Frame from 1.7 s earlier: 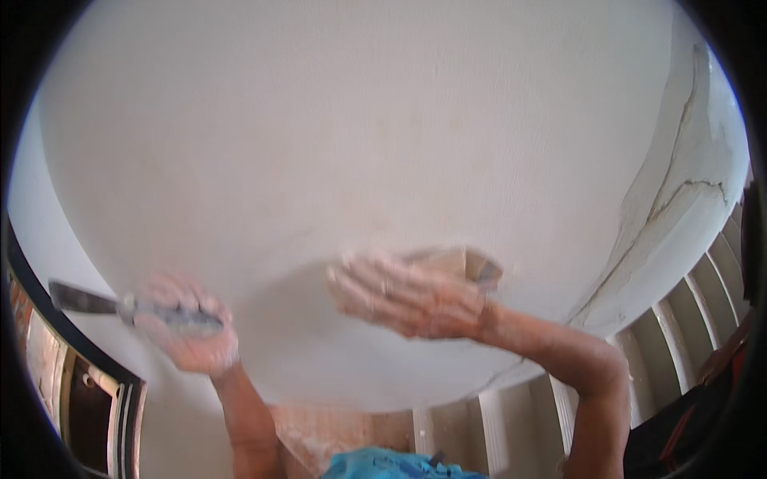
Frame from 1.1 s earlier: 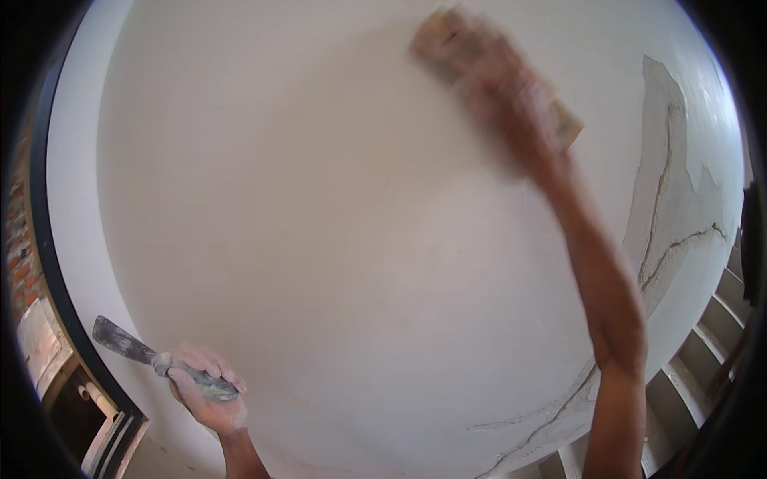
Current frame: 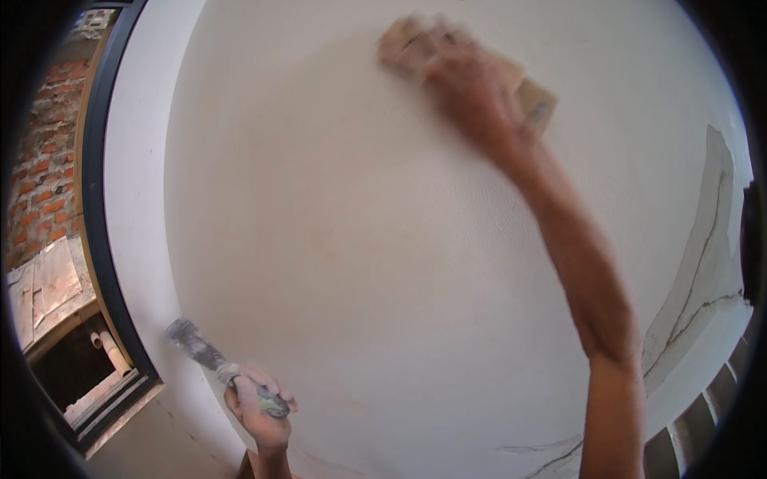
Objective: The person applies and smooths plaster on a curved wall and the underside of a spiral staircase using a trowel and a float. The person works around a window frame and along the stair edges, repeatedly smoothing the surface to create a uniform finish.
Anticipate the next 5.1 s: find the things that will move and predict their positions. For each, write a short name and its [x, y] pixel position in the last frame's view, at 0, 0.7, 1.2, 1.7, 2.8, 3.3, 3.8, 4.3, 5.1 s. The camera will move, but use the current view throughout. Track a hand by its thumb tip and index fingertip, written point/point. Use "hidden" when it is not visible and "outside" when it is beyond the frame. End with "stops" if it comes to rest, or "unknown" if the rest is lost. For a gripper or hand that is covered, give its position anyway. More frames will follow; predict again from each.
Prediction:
metal putty knife: [226, 371] [242, 375] [256, 373] [259, 375] [283, 367] [327, 386] [312, 383] [305, 379] hidden
wooden sanding block: [467, 77] [493, 167] [581, 94] [617, 89] [718, 188] [709, 122] [601, 339] [616, 413] [533, 449]
left hand: [233, 379]/[261, 386] [253, 384]/[275, 393] [264, 382]/[289, 391] [267, 384]/[294, 391] [294, 375]/[306, 366] [293, 389]/[307, 374] [283, 381]/[300, 369] [270, 366]/[283, 355] [269, 358]/[285, 348]
right hand: [419, 69]/[393, 56] [449, 175]/[406, 153] [548, 78]/[509, 46] [599, 64]/[573, 34] [709, 187]/[713, 147] [700, 113]/[699, 82] [578, 339]/[585, 316] [603, 419]/[627, 401] [524, 455]/[558, 444]

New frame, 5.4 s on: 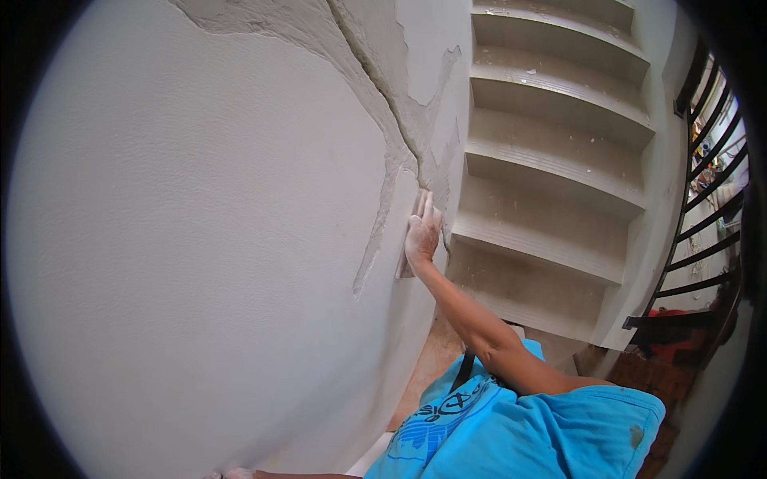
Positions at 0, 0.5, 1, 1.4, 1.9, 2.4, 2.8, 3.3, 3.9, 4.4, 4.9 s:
metal putty knife: hidden outside outside outside outside [510, 451] [487, 450] [429, 446] [392, 457] [387, 448] [387, 465]
wooden sanding block: [413, 234] [419, 249] [553, 288] [560, 295] [551, 284] [527, 282] [491, 320] [436, 396] [374, 450] [371, 439] [373, 449]
left hand: outside outside outside outside [376, 477]/[384, 474] [510, 447]/[520, 448] [487, 446]/[496, 446] [441, 437]/[444, 431] [413, 446]/[400, 445] [402, 430]/[397, 433] [393, 451]/[396, 448]
right hand: [414, 219]/[432, 192] [420, 232]/[432, 213] [535, 277]/[541, 283] [539, 278]/[540, 287] [540, 266]/[530, 281] [509, 267]/[507, 285] [470, 308]/[466, 327] [412, 391]/[398, 392] [361, 460]/[329, 445] [365, 435]/[334, 437] [356, 440]/[337, 443]

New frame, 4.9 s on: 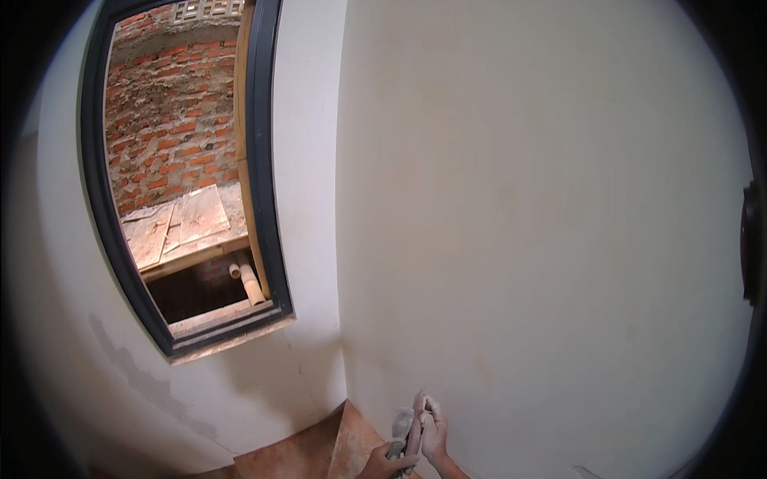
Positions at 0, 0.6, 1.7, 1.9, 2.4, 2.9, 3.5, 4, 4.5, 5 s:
metal putty knife: [398, 439] [333, 380] [357, 391] [361, 397] [375, 409] [379, 412] hidden hidden hidden [278, 454]
wooden sanding block: [415, 431] [356, 369] [381, 381] [386, 385] [394, 398] [416, 398] [685, 70] hidden [566, 163] [508, 214]
left hand: [419, 455]/[412, 453] [345, 396]/[353, 388] [369, 408]/[373, 415] [374, 416]/[378, 415] [391, 434]/[387, 428] [389, 434]/[392, 428] [344, 435]/[346, 431] [330, 431]/[331, 426] [303, 459]/[304, 452] [297, 477]/[296, 469]
right hand: [422, 416]/[424, 397] [356, 424]/[374, 377] [386, 417]/[391, 376] [393, 415]/[396, 374] [393, 407]/[407, 376] [416, 402]/[423, 378] [693, 98]/[675, 34] unknown

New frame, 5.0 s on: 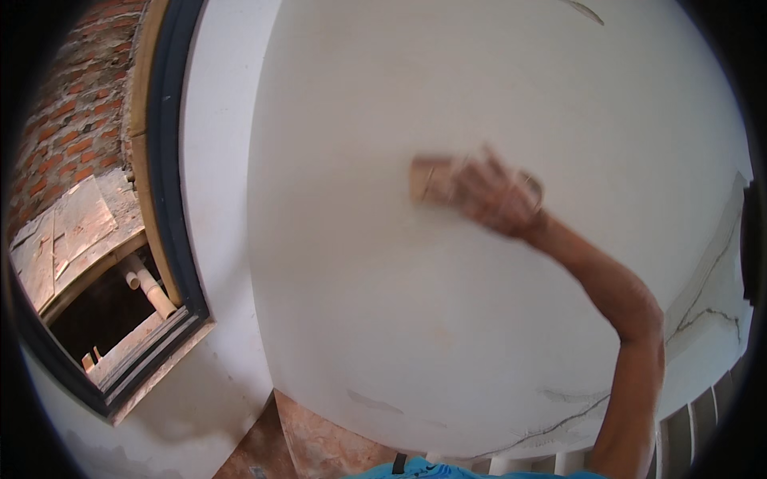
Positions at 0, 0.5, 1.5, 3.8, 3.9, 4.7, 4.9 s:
metal putty knife: [256, 472] hidden hidden outside outside outside outside
wooden sanding block: [473, 184] [383, 183] [324, 147] [340, 312] [323, 307] [364, 374] [390, 389]
right hand: [468, 179]/[438, 168] [383, 171]/[360, 162] [311, 146]/[313, 139] [330, 325]/[315, 314] [328, 320]/[314, 310] [358, 386]/[352, 381] [391, 402]/[385, 399]

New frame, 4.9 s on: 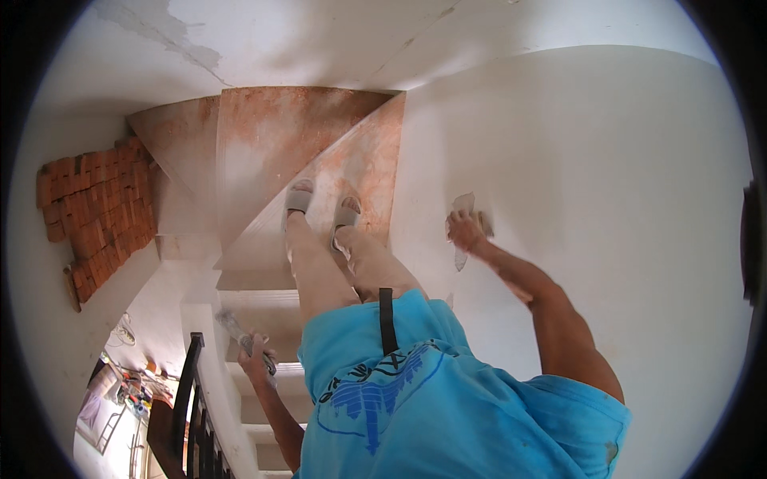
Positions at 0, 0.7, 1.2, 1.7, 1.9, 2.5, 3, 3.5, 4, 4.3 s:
metal putty knife: [246, 341] [302, 235] [302, 213] [299, 207] [299, 206] [300, 200] stops
wooden sanding block: [472, 225] [470, 187] [447, 231] [439, 215] [437, 177] [422, 230] [417, 240] [412, 252] [411, 261] [418, 222]
left hand: [255, 333]/[252, 328] [315, 237]/[315, 232] [315, 212]/[314, 211] [313, 208]/[312, 209] [313, 208]/[312, 209] [315, 202]/[316, 206] [312, 202]/[312, 205] stops
right hand: [457, 231]/[458, 222] [464, 192]/[456, 180] [448, 229]/[433, 222] [436, 216]/[424, 208] [429, 190]/[421, 181] [410, 237]/[408, 225] [403, 247]/[403, 235] [397, 259]/[398, 246] [399, 268]/[401, 262] [404, 230]/[404, 221]

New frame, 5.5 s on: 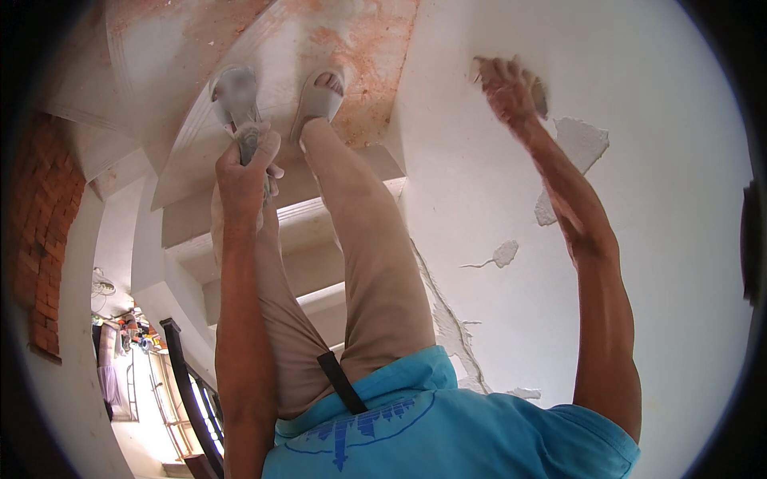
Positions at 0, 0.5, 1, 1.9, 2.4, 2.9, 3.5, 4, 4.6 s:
metal putty knife: [247, 132] [243, 137] [245, 139] [243, 137] [245, 135] [257, 136] [260, 130] [263, 123] [268, 111]
wooden sanding block: [513, 87] [515, 74] [448, 213] [436, 209] [453, 144] [541, 18] [489, 104] [474, 91] [471, 126]
left hand: [274, 134]/[270, 129] [270, 138]/[265, 133] [274, 140]/[265, 130] [275, 146]/[265, 137] [278, 148]/[266, 134] [288, 138]/[279, 130] [291, 132]/[282, 123] [293, 128]/[285, 120] [289, 118]/[284, 112]
right hand: [493, 109]/[484, 92] [494, 88]/[487, 67] [433, 222]/[432, 208] [422, 219]/[422, 204] [434, 158]/[430, 136] [523, 33]/[518, 15] [472, 117]/[464, 97] [460, 98]/[455, 83] [451, 130]/[448, 118]

